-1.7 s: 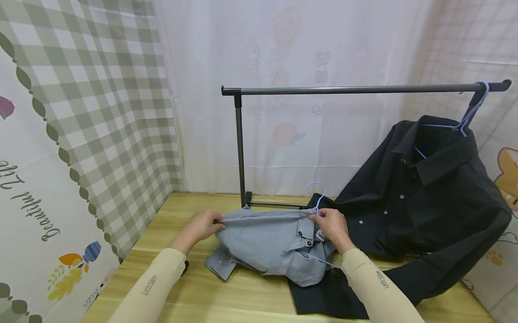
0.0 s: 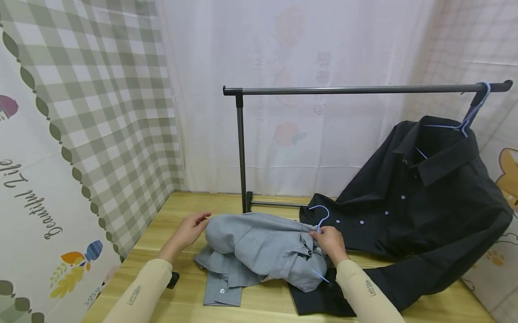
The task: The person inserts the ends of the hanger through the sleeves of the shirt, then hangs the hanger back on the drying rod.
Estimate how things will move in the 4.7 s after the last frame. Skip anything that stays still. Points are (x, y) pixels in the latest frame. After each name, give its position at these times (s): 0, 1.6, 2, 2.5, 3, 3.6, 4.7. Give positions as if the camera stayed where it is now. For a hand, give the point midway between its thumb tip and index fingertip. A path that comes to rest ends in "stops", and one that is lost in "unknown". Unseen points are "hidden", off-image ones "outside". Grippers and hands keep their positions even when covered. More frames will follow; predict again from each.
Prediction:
gray button-up shirt: (261, 249) (254, 240) (253, 239) (249, 231) (253, 237) (255, 235) (254, 244)
light blue hanger: (314, 240) (324, 233) (324, 232) (322, 231) (326, 230) (325, 226) (303, 209)
left hand: (214, 222) (182, 227) (211, 223) (180, 195) (181, 197) (228, 205) (295, 200)
right hand: (322, 238) (334, 229) (334, 229) (332, 228) (336, 228) (334, 224) (306, 205)

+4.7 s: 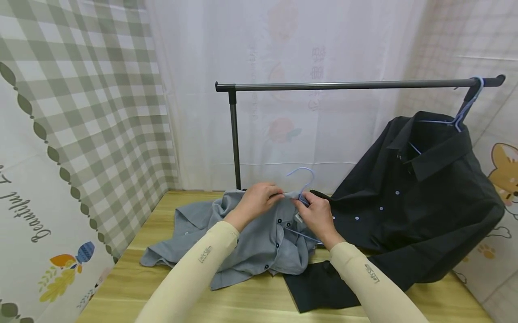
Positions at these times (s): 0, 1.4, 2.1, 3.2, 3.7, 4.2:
gray button-up shirt: (249, 242) (237, 232) (239, 229) (251, 223) (249, 227) (251, 228)
light blue hanger: (298, 206) (257, 190) (252, 184) (252, 173) (263, 180) (254, 184)
left hand: (290, 198) (247, 183) (240, 178) (240, 170) (256, 178) (246, 183)
right hand: (301, 202) (302, 219) (320, 209) (330, 164) (265, 223) (275, 216)

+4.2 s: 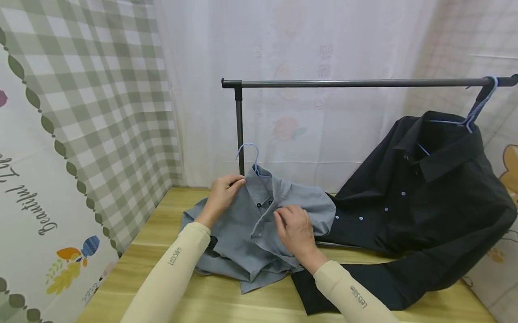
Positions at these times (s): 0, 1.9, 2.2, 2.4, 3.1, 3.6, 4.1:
light blue hanger: (258, 182) (248, 176) (248, 177) (249, 179) (256, 192) (255, 193) (261, 196)
left hand: (250, 181) (239, 175) (240, 177) (240, 178) (243, 186) (242, 187) (250, 194)
right hand: (279, 215) (274, 225) (273, 241) (288, 214) (331, 189) (310, 206) (306, 207)

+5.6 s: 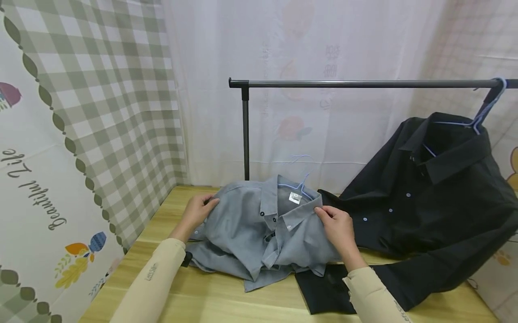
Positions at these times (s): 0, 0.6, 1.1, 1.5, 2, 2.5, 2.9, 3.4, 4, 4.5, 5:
gray button-up shirt: (263, 231) (273, 232) (276, 231) (280, 229) (276, 223) (278, 227) (278, 226) (279, 226) (280, 226) (271, 231) (271, 240)
light blue hanger: (298, 196) (327, 200) (343, 199) (352, 201) (355, 200) (356, 203) (355, 206) (356, 207) (359, 208) (356, 207) (354, 206)
left hand: (223, 200) (228, 216) (217, 233) (209, 251) (176, 204) (218, 229) (244, 254) (239, 255) (223, 258) (175, 213) (186, 220)
right hand: (323, 211) (350, 220) (360, 221) (366, 223) (369, 223) (367, 225) (365, 227) (365, 229) (367, 230) (366, 230) (363, 230)

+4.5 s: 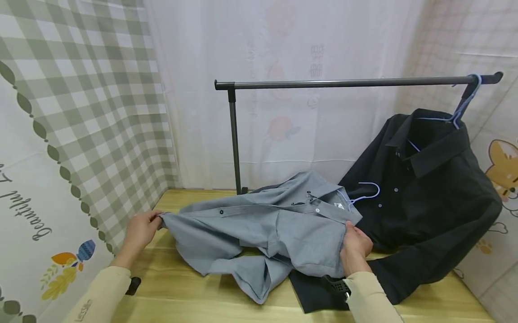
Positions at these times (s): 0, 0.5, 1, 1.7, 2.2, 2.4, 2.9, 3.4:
gray button-up shirt: (263, 231) (263, 240) (263, 239) (262, 240) (261, 242) (262, 240) (260, 240) (258, 243)
left hand: (166, 217) (178, 224) (216, 277) (216, 293) (214, 294) (201, 285) (154, 278) (184, 260)

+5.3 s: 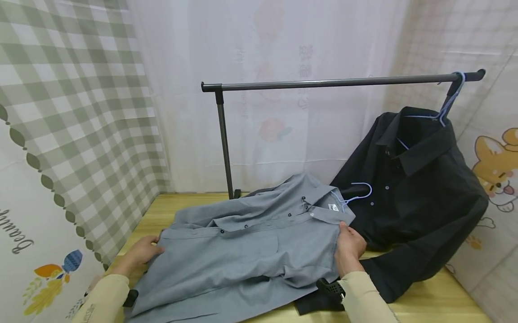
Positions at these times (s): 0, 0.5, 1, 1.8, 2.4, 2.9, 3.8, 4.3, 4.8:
left hand: (165, 249) (160, 237) (166, 249) (188, 230) (161, 216) (164, 242) (152, 228) (208, 191) (233, 171)

